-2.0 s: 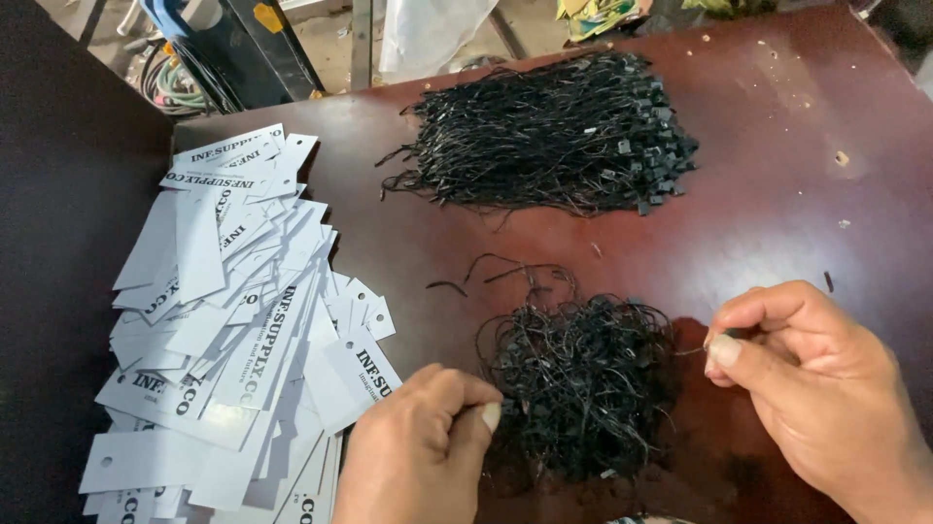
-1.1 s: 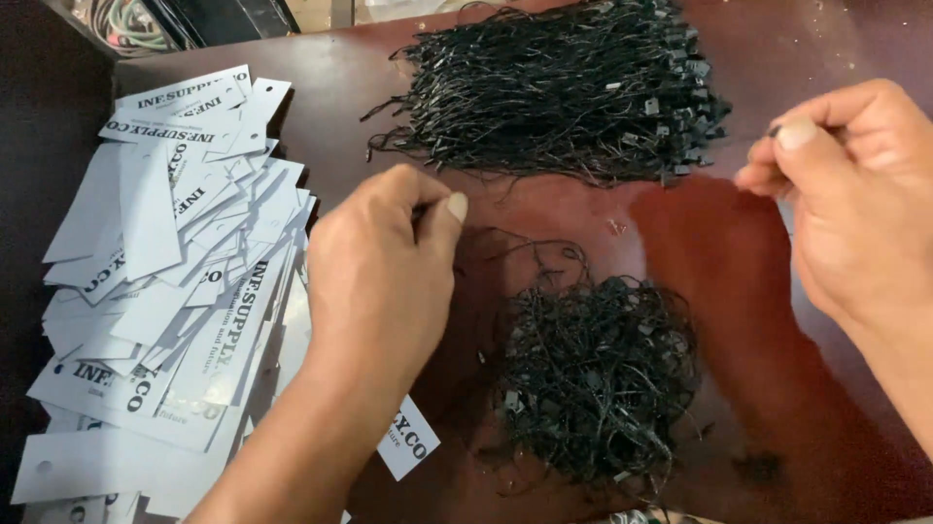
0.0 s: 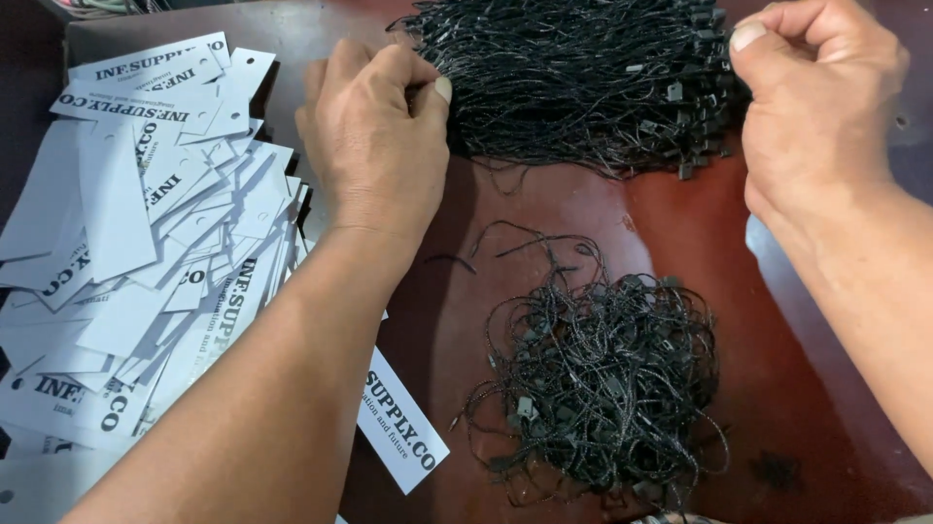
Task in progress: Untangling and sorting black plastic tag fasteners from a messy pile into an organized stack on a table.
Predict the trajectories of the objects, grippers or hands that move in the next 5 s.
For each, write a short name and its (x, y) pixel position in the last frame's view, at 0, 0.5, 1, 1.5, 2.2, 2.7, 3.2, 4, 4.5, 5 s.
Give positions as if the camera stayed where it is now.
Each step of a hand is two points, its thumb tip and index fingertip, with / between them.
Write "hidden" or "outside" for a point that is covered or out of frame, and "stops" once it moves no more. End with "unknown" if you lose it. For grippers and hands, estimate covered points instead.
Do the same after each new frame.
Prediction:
left hand: (438, 82)/(434, 93) (456, 151)/(440, 115) (473, 192)/(468, 157) (476, 196)/(470, 166) (477, 197)/(471, 171) (478, 199)/(470, 171) (469, 200)/(461, 167) (652, 375)/(643, 327) (590, 319)/(595, 300) (530, 397)/(522, 377)
right hand: (742, 35)/(745, 36) (724, 97)/(729, 83) (682, 94)/(686, 84) (677, 99)/(689, 79) (739, 58)/(741, 56) (747, 65)/(748, 55) (807, 99)/(825, 64) (703, 384)/(684, 369) (720, 354)/(714, 338) (737, 345)/(726, 327)

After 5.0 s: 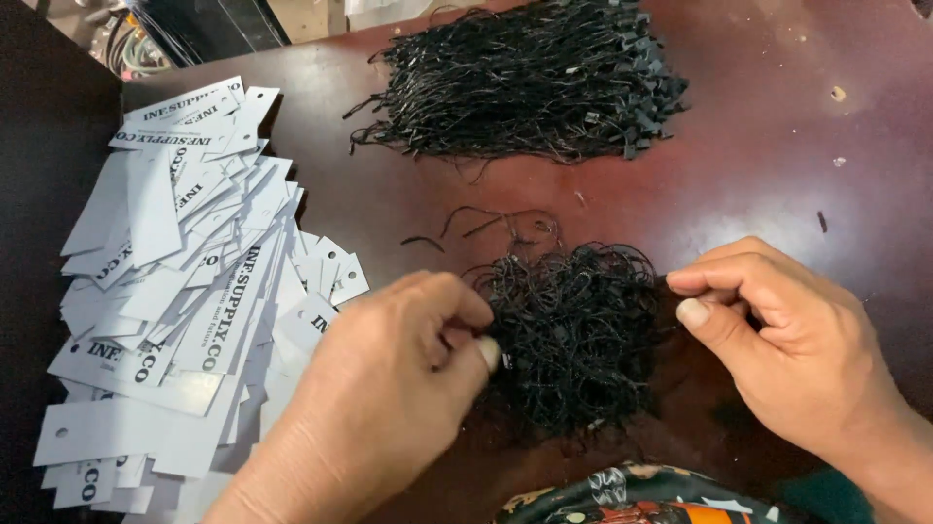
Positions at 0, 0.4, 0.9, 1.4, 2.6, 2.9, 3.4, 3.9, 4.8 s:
black string tag fastener: hidden hidden hidden hidden hidden (644, 260) (640, 259) (637, 243) (646, 227)
left hand: (487, 350)/(482, 336) (533, 364)/(517, 365) (566, 253)/(548, 282) (604, 274)/(585, 291) (631, 297)/(604, 257) (635, 291)/(607, 242) (627, 289)/(605, 235) (651, 310)/(622, 227) (600, 253)/(599, 220)
right hand: (690, 305)/(680, 290) (696, 301)/(687, 283) (695, 295)/(689, 277) (626, 269)/(617, 249) (635, 258)/(631, 255) (659, 243)/(667, 236) (656, 258)/(668, 257) (651, 249)/(652, 246) (686, 223)/(692, 220)

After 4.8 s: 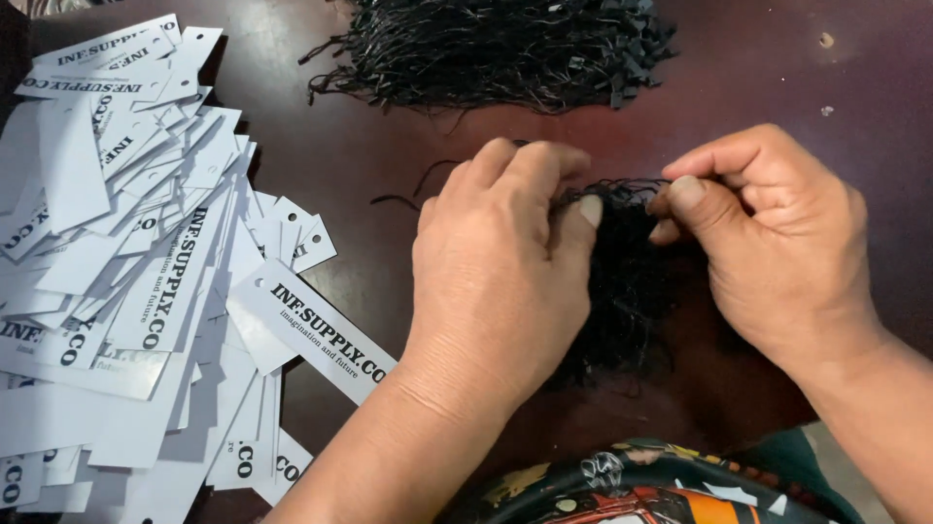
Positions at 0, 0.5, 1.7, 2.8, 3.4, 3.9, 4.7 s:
black string tag fastener: (630, 183) (650, 181) (665, 201) (642, 221) (639, 224) (618, 196) (635, 163)
left hand: (585, 207)/(583, 172) (618, 200)/(615, 220) (601, 256)/(582, 269) (608, 282)/(617, 277) (598, 297)/(601, 307) (571, 223)/(585, 238) (553, 205)/(587, 162)
right hand: (672, 177)/(678, 174) (669, 161)/(672, 151) (727, 140)/(734, 153) (694, 156)/(697, 167) (697, 149)/(701, 158) (701, 156)/(689, 158) (684, 164)/(687, 164)

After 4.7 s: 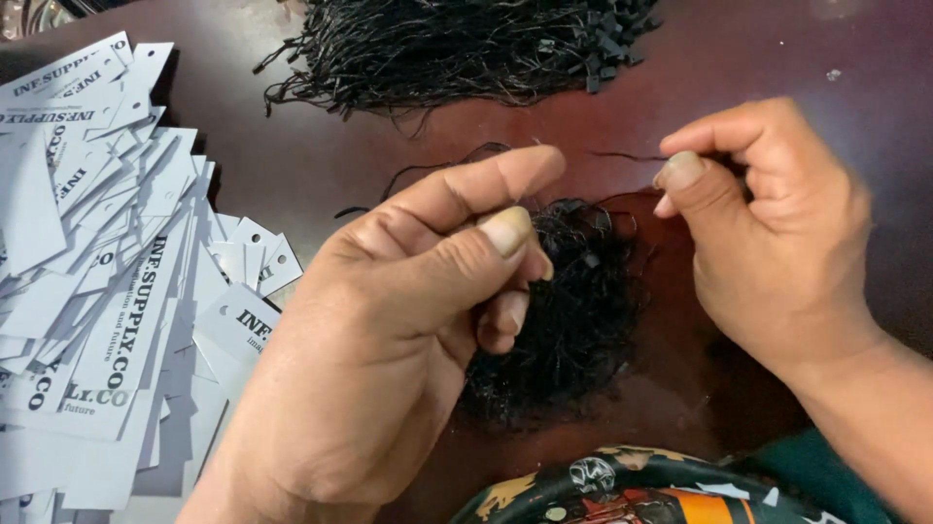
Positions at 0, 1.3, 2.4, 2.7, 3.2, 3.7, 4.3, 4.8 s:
black string tag fastener: (612, 156) (599, 219) (645, 207) (626, 152) (606, 133) (575, 127) (524, 170) (525, 116)
left hand: (508, 220)/(552, 163) (544, 243)/(543, 287) (536, 303)/(550, 331) (587, 207)/(570, 247) (550, 216)/(597, 176) (455, 162)/(509, 134) (313, 173)/(312, 221) (308, 140)/(310, 200)
right hand: (674, 149)/(679, 147) (666, 161)/(676, 166) (757, 106)/(753, 116) (699, 144)/(691, 148) (718, 127)/(708, 137) (701, 139)/(699, 147) (733, 129)/(750, 127) (761, 59)/(753, 41)

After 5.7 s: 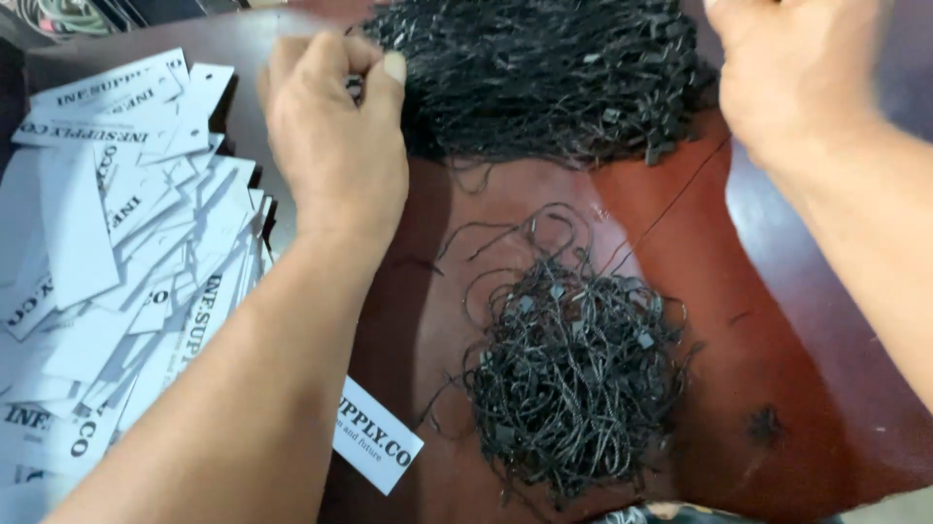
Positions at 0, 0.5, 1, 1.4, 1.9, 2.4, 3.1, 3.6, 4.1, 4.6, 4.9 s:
black string tag fastener: hidden hidden hidden hidden hidden hidden hidden hidden (726, 318) (693, 313) (690, 293)
black string tag fastener with square lock: (680, 239) (666, 215) stops
left hand: (388, 60)/(383, 76) (397, 65)/(385, 95) (405, 71)/(396, 92) (402, 71)/(399, 78) (451, 147)/(452, 104) (577, 308)/(581, 291) (601, 317)/(594, 284) (636, 313)/(621, 235) (724, 354)/(732, 311) (681, 328)/(659, 337) (654, 306)/(655, 315)

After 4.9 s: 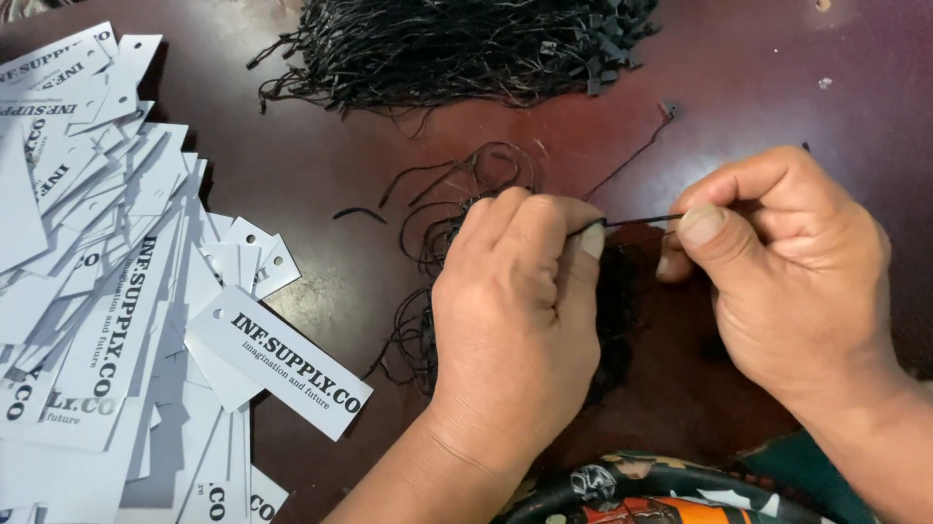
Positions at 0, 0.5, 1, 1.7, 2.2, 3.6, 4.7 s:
black string tag fastener: (630, 221) (597, 198) (641, 197) (653, 200) (606, 224) (559, 180) (570, 175)
left hand: (587, 232)/(588, 242) (512, 211)/(540, 172) (618, 228)/(617, 227) (621, 222)/(612, 248) (554, 265)/(554, 277) (400, 190)/(433, 228) (401, 196)/(420, 229)
right hand: (676, 201)/(694, 213) (679, 197)/(672, 180) (690, 162)/(713, 150) (683, 191)/(697, 174) (665, 176)/(658, 169) (709, 166)/(699, 150) (721, 158)/(735, 146)

